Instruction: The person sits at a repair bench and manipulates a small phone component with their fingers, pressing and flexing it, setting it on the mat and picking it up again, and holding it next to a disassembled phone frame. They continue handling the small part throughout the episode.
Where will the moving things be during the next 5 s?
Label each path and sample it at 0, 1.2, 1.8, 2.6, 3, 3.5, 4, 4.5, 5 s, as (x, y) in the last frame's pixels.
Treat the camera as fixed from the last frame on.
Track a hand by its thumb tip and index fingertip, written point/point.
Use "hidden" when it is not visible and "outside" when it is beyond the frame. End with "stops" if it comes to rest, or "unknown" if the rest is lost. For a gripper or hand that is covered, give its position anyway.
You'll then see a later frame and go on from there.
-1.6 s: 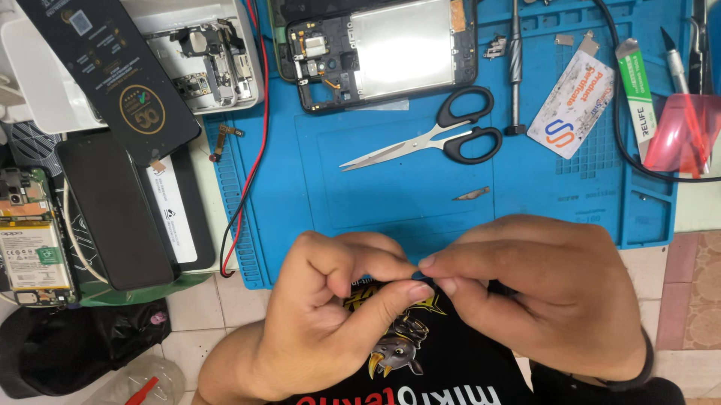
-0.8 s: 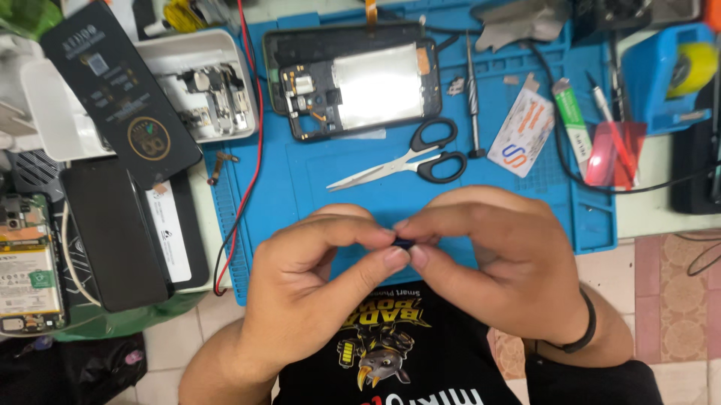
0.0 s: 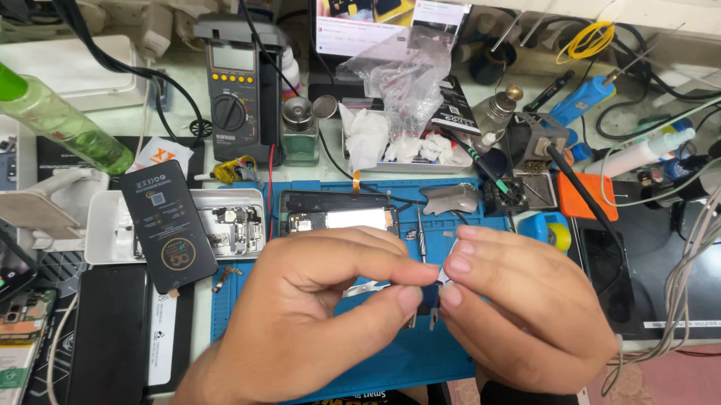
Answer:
small dark phone component with flex cable: (431, 292) (411, 283) (428, 295) (440, 269) (444, 262) (440, 264) (440, 259) (442, 250) (443, 244)
left hand: (408, 311)/(425, 285) (404, 283)/(350, 269) (413, 280)/(357, 254) (423, 276)/(364, 258) (422, 274)/(374, 252) (419, 267)/(369, 243) (419, 266)/(370, 242) (427, 261)/(365, 249) (425, 250)/(366, 228)
right hand: (436, 294)/(448, 285) (420, 304)/(422, 292) (443, 283)/(455, 267) (455, 271)/(454, 255) (455, 277)/(451, 242) (452, 271)/(451, 237) (445, 268)/(448, 234) (444, 268)/(459, 231) (451, 259)/(466, 223)

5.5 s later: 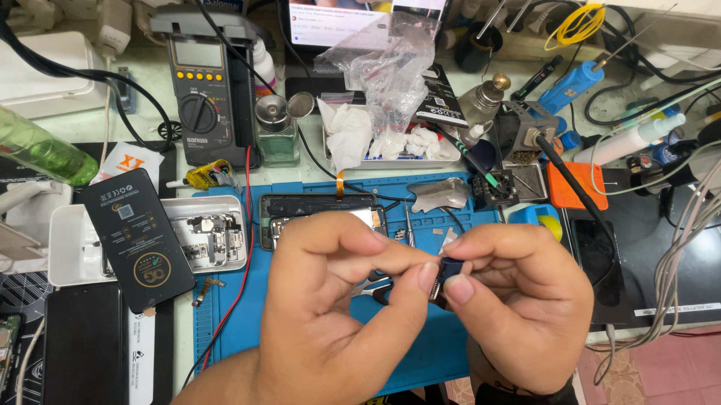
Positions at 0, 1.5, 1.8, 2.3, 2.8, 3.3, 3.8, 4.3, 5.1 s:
small dark phone component with flex cable: (446, 275) (438, 280) (436, 277) (434, 271) (429, 275) (429, 278) (416, 272) (330, 363) (337, 367)
left hand: (422, 282)/(371, 250) (413, 284)/(347, 274) (414, 285)/(345, 278) (418, 284)/(349, 281) (409, 284)/(339, 278) (405, 282)/(340, 263) (380, 247)/(321, 221) (298, 383)/(263, 374) (324, 390)/(322, 356)
right hand: (455, 282)/(466, 253) (445, 291)/(459, 265) (444, 293)/(464, 256) (441, 288)/(457, 253) (436, 287)/(454, 250) (439, 289)/(448, 254) (419, 281)/(429, 246) (331, 372)/(328, 359) (414, 341)/(414, 327)

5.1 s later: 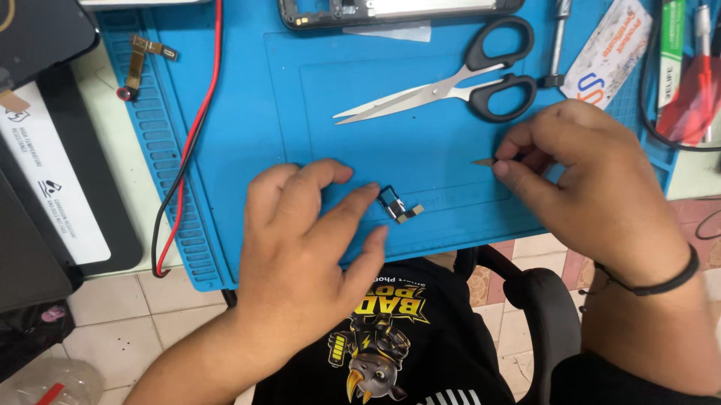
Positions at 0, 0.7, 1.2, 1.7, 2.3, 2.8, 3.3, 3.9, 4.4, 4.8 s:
small dark phone component with flex cable: (395, 206) (409, 213) (399, 209) (399, 207) (396, 206) (394, 207) (389, 205) stops
small metal blade: (486, 162) (455, 184) (432, 200) (408, 210) (405, 210) (401, 209) hidden hidden (398, 210) hidden
left hand: (375, 235)/(373, 191) (380, 232)/(401, 195) (395, 251)/(385, 219) (393, 238)/(385, 209) (393, 235)/(389, 209) (391, 234)/(387, 212) (386, 231)/(383, 210) (372, 221)/(358, 208) (374, 225)/(365, 207) (374, 229)/(367, 209)
right hand: (503, 172)/(510, 153) (490, 194)/(506, 190) (450, 212)/(464, 198) (420, 222)/(431, 206) (414, 223)/(426, 209) (425, 233)/(417, 209) (443, 247)/(413, 207) (425, 234)/(409, 205) (431, 243)/(405, 214) (453, 267)/(413, 208)

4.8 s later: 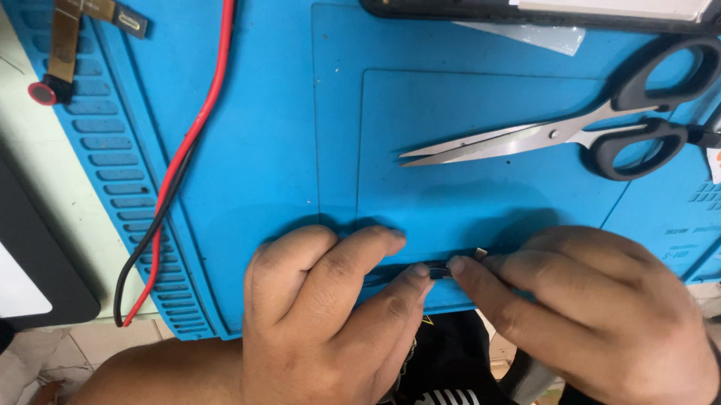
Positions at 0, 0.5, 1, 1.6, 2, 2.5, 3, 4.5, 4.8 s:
left hand: (415, 293)/(414, 276) (414, 285)/(404, 273) (411, 292)/(409, 273) (419, 287)/(407, 284) stops
right hand: (500, 346)/(464, 267) (480, 296)/(460, 264) (474, 286)/(472, 269) (471, 304)/(474, 274) (475, 307)/(470, 272) (475, 311)/(473, 274) (472, 319)/(475, 276) (490, 324)/(463, 278) (480, 317)/(464, 276)

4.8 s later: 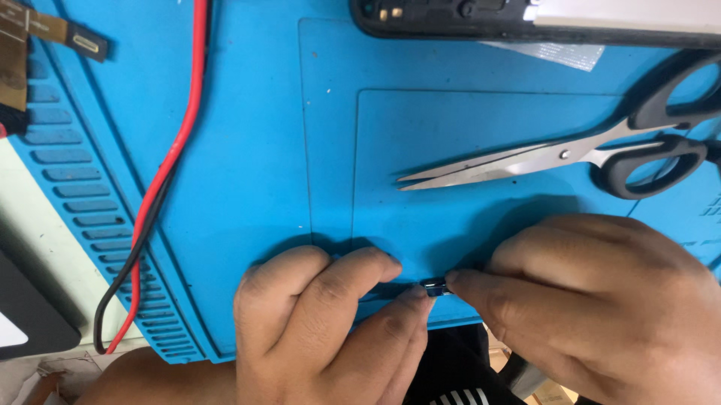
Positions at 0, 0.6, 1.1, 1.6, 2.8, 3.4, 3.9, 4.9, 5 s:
small dark phone component with flex cable: (436, 287) (434, 288) (434, 286) (437, 285) (449, 279) (453, 283) (447, 287) (441, 279) (440, 278)
small metal blade: hidden hidden hidden hidden (472, 280) (453, 299) (449, 301) hidden hidden
left hand: (414, 303)/(408, 299) (416, 304)/(403, 304) (415, 312)/(408, 300) (418, 317)/(413, 293) (417, 317)/(415, 283) (406, 329)/(425, 294) (412, 320)/(415, 290) (442, 306)/(481, 281) (442, 305)/(480, 279)
right hand: (477, 327)/(462, 287) (478, 315)/(460, 284) (469, 298)/(474, 285) (464, 292)/(469, 279) (493, 303)/(498, 277) (465, 313)/(481, 301) (454, 305)/(482, 307) (492, 285)/(521, 276) (480, 298)/(509, 293)

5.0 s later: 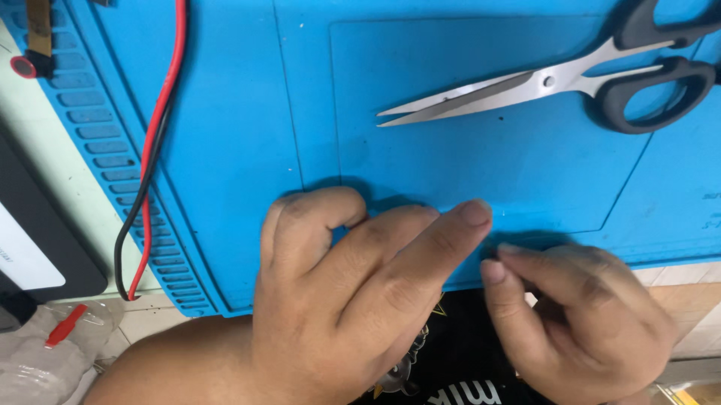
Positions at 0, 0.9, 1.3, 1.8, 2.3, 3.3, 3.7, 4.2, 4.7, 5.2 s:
small dark phone component with flex cable: (435, 224) (435, 227) (434, 229) (434, 229) (436, 231) (445, 237) (452, 240) (454, 244) stops
left hand: (440, 256)/(471, 215) (430, 260)/(431, 234) (434, 262)/(435, 243) (433, 261)/(433, 252) (434, 260)/(434, 245) (436, 266)/(436, 218) (438, 268)/(444, 219) (428, 264)/(447, 227) (418, 265)/(440, 221) (416, 274)/(434, 232)
right hand: (492, 265)/(521, 255) (462, 266)/(485, 260) (454, 271)/(476, 268) (474, 278)/(466, 271) (461, 272)/(477, 263) (472, 307)/(466, 260) (481, 287)/(474, 249) (479, 287)/(486, 264) (489, 288)/(489, 260) (501, 312)/(477, 257)

